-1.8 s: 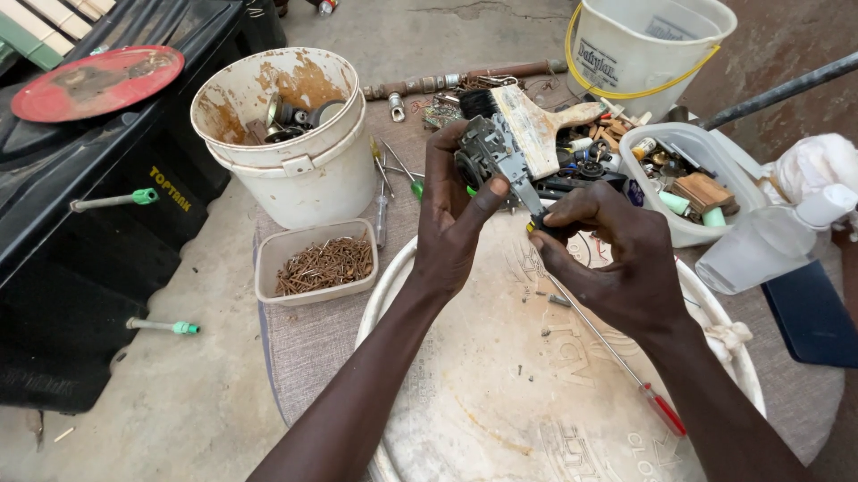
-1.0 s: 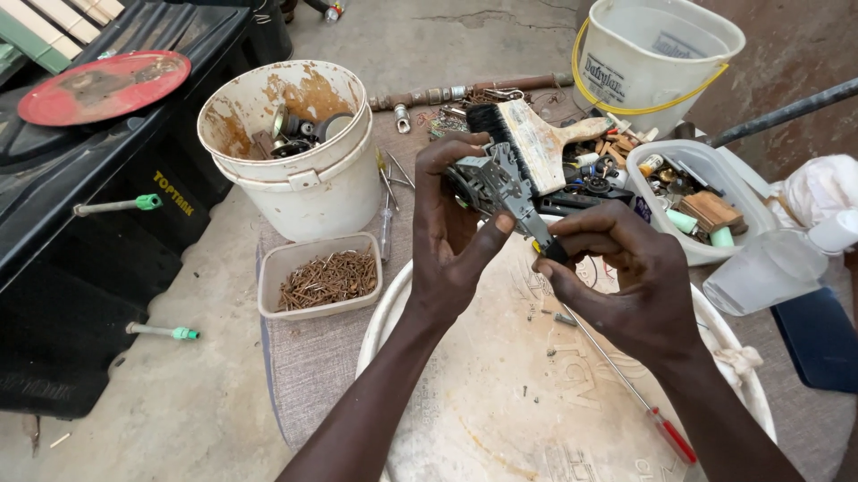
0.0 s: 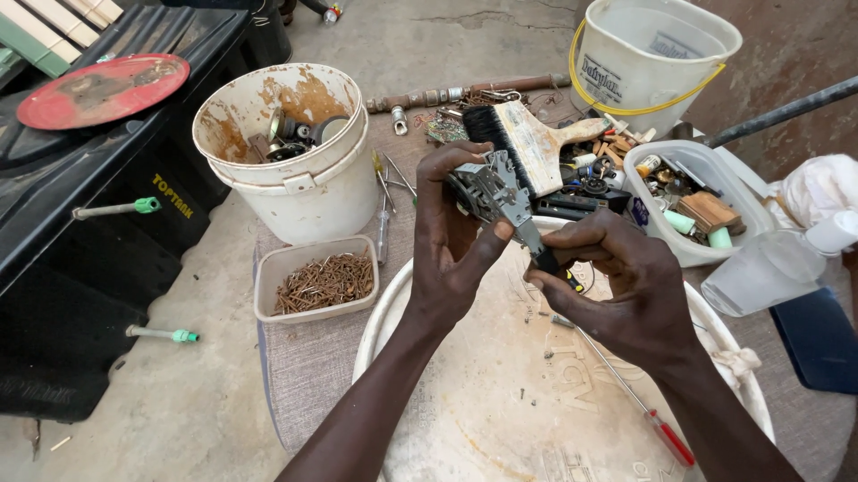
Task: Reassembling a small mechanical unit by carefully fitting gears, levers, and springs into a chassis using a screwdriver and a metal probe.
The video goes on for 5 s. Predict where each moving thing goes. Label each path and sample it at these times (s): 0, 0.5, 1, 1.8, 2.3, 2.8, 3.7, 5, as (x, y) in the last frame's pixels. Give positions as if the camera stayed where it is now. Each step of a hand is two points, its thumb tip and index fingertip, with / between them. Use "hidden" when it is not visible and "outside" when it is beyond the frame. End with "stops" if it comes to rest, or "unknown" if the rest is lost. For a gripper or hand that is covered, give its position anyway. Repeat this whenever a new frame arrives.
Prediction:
left hand: (505, 222)/(476, 163) (505, 220)/(480, 160) (495, 223)/(477, 158) (506, 234)/(472, 161) (521, 235)/(490, 166) stops
right hand: (533, 286)/(551, 243) (530, 285)/(547, 244) (520, 291)/(539, 238) (514, 297)/(528, 239) (535, 258)/(550, 252) (531, 258)/(542, 252) (529, 259)/(540, 253) (550, 246)/(549, 246)

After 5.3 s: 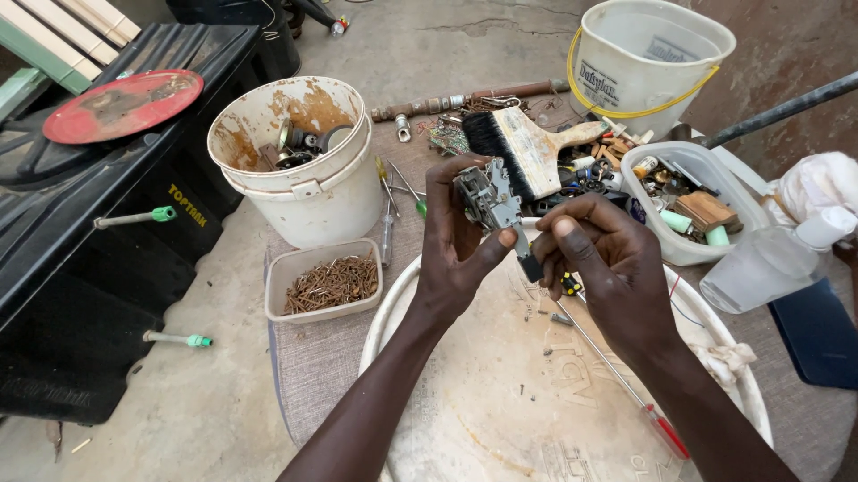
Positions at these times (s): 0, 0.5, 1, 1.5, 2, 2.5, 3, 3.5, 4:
grey metal mechanism with black-tipped lever: (491, 201) (490, 202) (494, 203) (483, 201) (494, 205) (502, 213) (523, 197) (548, 211) (544, 216)
left hand: (510, 230)/(479, 169) (512, 230)/(480, 168) (484, 212)/(481, 167) (466, 207)/(460, 167) (480, 210)/(480, 175) (482, 214)/(493, 180) (502, 193)/(512, 174) (531, 201)/(551, 170) (529, 204)/(553, 179)
right hand: (556, 223)/(544, 231) (563, 216)/(546, 227) (575, 206)/(560, 219) (574, 203)/(568, 197) (587, 314)/(576, 302) (558, 362)/(547, 362) (555, 359)/(548, 357) (580, 348)/(570, 343) (579, 349)/(566, 338)

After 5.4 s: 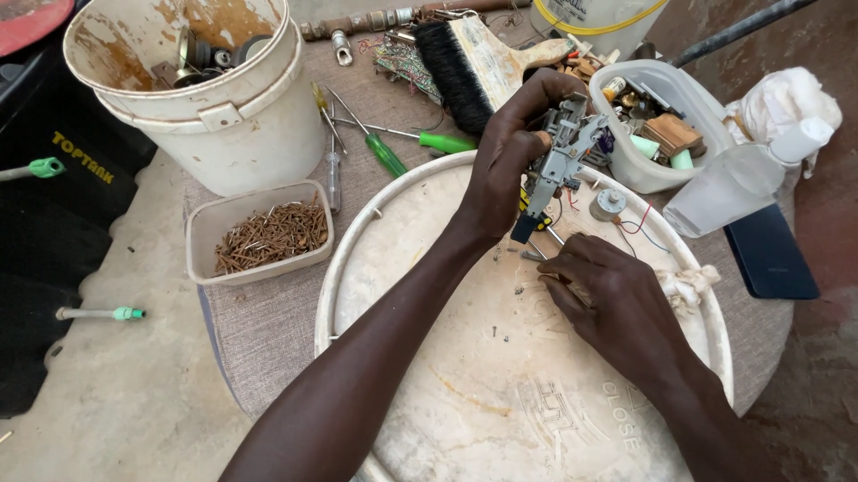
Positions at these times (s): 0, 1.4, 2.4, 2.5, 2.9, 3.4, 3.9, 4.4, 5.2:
grey metal mechanism with black-tipped lever: (563, 154) (493, 144) (502, 152) (501, 148) (507, 153) stops
long red-handled screwdriver: hidden (617, 310) (650, 291) (645, 285) (660, 267) (645, 270) (638, 277) stops
left hand: (545, 144)/(585, 103) (477, 131)/(507, 104) (487, 136)/(520, 107) (486, 136)/(519, 104) (493, 141)/(522, 123) stops
right hand: (546, 281)/(540, 270) (634, 344)/(642, 341) (698, 287)/(666, 282) (690, 279)/(662, 275) (703, 269)/(678, 265) (686, 270)/(661, 266) (676, 280)/(650, 271) (667, 277)/(648, 275) (661, 274)/(646, 277)

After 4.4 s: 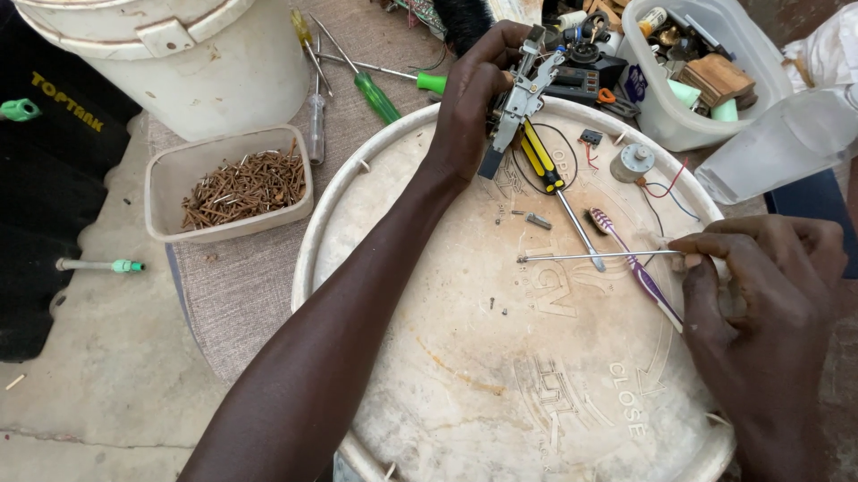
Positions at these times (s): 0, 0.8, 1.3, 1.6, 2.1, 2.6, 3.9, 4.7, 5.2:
grey metal mechanism with black-tipped lever: (523, 96) (523, 97) (545, 99) (539, 136) (529, 167) (536, 175) (538, 184) stops
long red-handled screwdriver: (662, 252) (659, 249) (704, 246) (748, 271) (740, 274) (733, 283) (735, 321) (753, 329) (745, 327)
small metal screw: (521, 258) (513, 245) (552, 193) (559, 199) (544, 200) (542, 211) hidden hidden hidden
left hand: (505, 76)/(548, 51) (506, 77)/(545, 52) (527, 75)/(559, 62) (524, 103)/(550, 107) (505, 150)/(534, 116) (511, 163)/(538, 125) (525, 185)/(543, 142) stops
right hand: (699, 253)/(676, 250) (693, 249)/(674, 252) (743, 260)/(727, 254) (806, 291)/(780, 278) (809, 305)/(779, 267) (794, 300)/(759, 270) (776, 348)/(757, 313) (807, 329)/(810, 307) (772, 339)/(759, 348)

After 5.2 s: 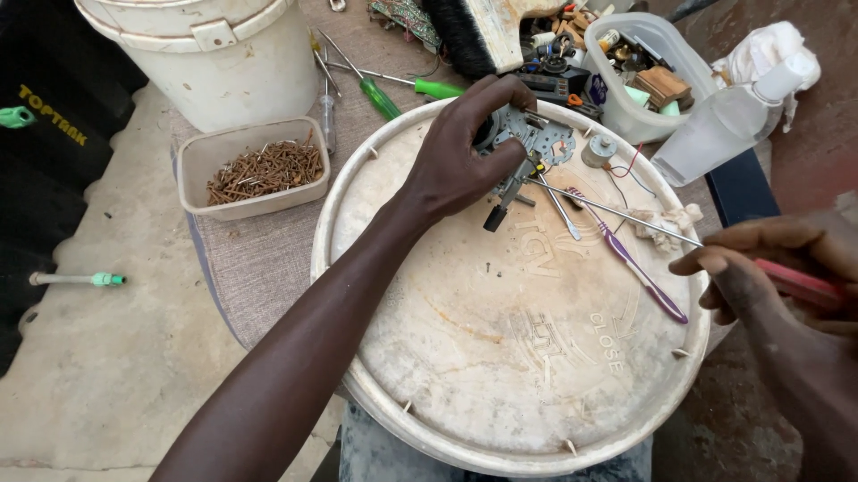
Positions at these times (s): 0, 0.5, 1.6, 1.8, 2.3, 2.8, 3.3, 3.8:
grey metal mechanism with black-tipped lever: (524, 146) (526, 145) (512, 138) (510, 146) (515, 151) (500, 153) (503, 158) (504, 161)
long red-handled screwdriver: (689, 241) (695, 228) (652, 218) (646, 224) (651, 245) (598, 235) (596, 243) (598, 248)
left hand: (513, 144)/(531, 111) (511, 141)/(528, 111) (499, 131)/(512, 105) (500, 144)/(516, 112) (504, 149)/(520, 118) (508, 138)/(510, 121) (517, 138)/(513, 127) (520, 143)/(517, 129)
right hand: (708, 243)/(701, 259) (728, 226)/(738, 227) (683, 246)/(708, 208) (676, 245)/(684, 240) (670, 272)/(655, 228) (612, 248)/(652, 276) (617, 260)/(611, 277) (606, 258)/(598, 281)

